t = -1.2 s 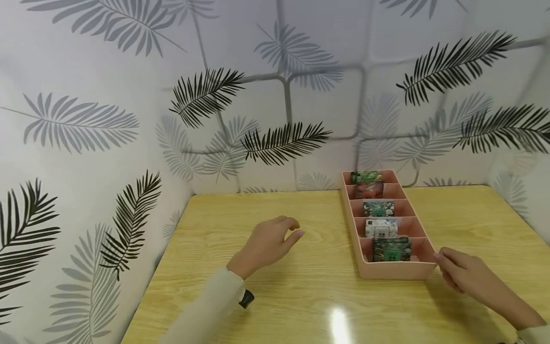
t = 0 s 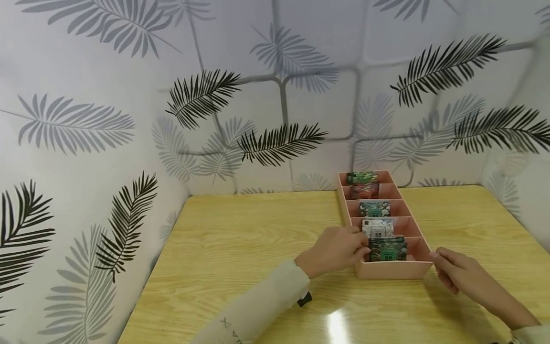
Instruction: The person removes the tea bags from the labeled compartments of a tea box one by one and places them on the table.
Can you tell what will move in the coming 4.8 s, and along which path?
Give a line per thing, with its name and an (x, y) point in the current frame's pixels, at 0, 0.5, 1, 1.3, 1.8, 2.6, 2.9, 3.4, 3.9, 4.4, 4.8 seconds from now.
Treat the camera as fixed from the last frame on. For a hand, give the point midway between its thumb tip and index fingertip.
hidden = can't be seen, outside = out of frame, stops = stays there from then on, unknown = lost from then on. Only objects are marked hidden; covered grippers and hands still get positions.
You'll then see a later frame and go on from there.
dark green tea bag: (388, 250) (390, 250) (388, 250) (390, 250) (389, 250) (373, 231) (359, 226) (334, 226) (309, 222) (284, 219) (264, 214)
left hand: (361, 244) (369, 242) (368, 245) (371, 244) (371, 236) (351, 216) (340, 211) (319, 208) (296, 206) (274, 203) (257, 199)

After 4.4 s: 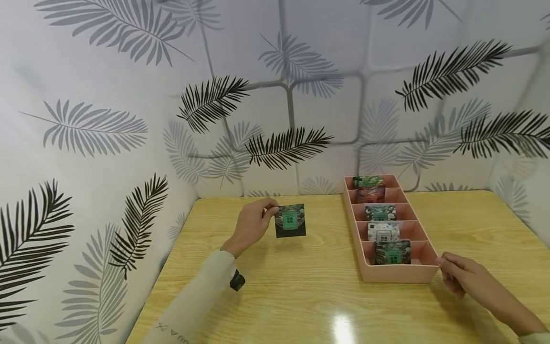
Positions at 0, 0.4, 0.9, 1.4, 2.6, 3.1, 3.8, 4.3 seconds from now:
dark green tea bag: (290, 221) (270, 216) (256, 214) (242, 213) (228, 219) stops
left hand: (280, 205) (263, 201) (251, 199) (238, 199) (229, 205) (229, 207) (227, 205) (245, 199)

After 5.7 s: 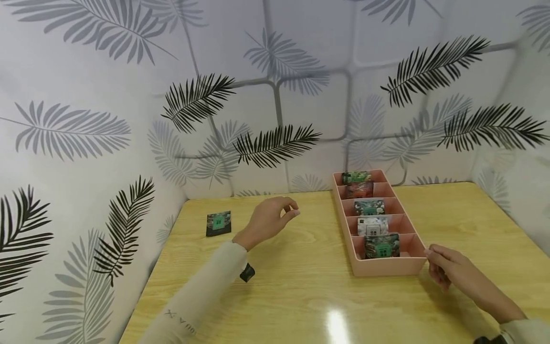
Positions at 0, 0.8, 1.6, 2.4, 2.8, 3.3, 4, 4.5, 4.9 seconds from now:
dark green tea bag: (382, 247) (382, 247) (382, 247) (383, 246) (385, 248) (386, 247) (374, 235) (366, 227) (352, 223)
left hand: (299, 209) (338, 224) (361, 237) (365, 242) (367, 243) (367, 234) (357, 220) (345, 212) (334, 207)

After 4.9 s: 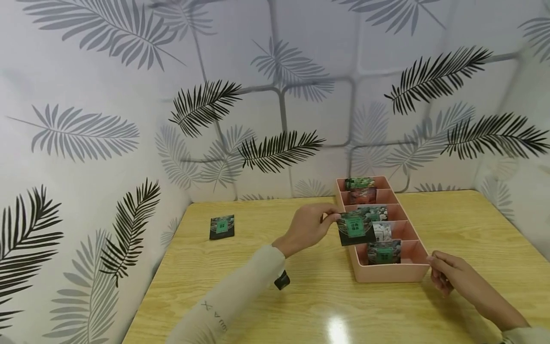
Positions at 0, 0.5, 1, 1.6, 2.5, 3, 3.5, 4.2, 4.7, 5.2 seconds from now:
dark green tea bag: (356, 228) (336, 226) (316, 227) (292, 223) (264, 219) (255, 219) (252, 217) (252, 218) (251, 220) (254, 224)
left hand: (337, 212) (320, 210) (303, 211) (282, 207) (259, 204) (250, 203) stops

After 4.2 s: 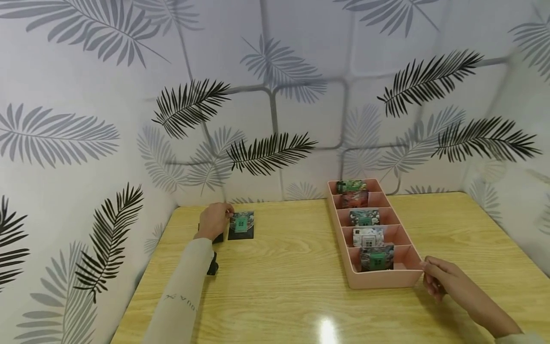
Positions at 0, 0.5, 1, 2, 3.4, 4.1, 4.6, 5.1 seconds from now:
left hand: (239, 211) (238, 211) (240, 207) (268, 210) (329, 234) (354, 246) (361, 250) (360, 245)

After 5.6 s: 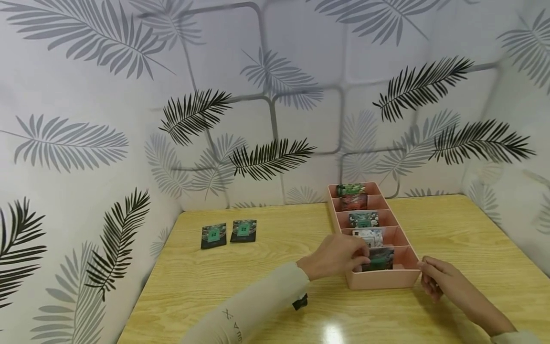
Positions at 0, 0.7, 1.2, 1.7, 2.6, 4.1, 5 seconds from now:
dark green tea bag: (377, 260) (378, 260) (373, 253) (364, 243) (334, 231) (286, 222) (274, 225)
left hand: (362, 253) (362, 246) (354, 232) (344, 224) (316, 214) (277, 207) (269, 207)

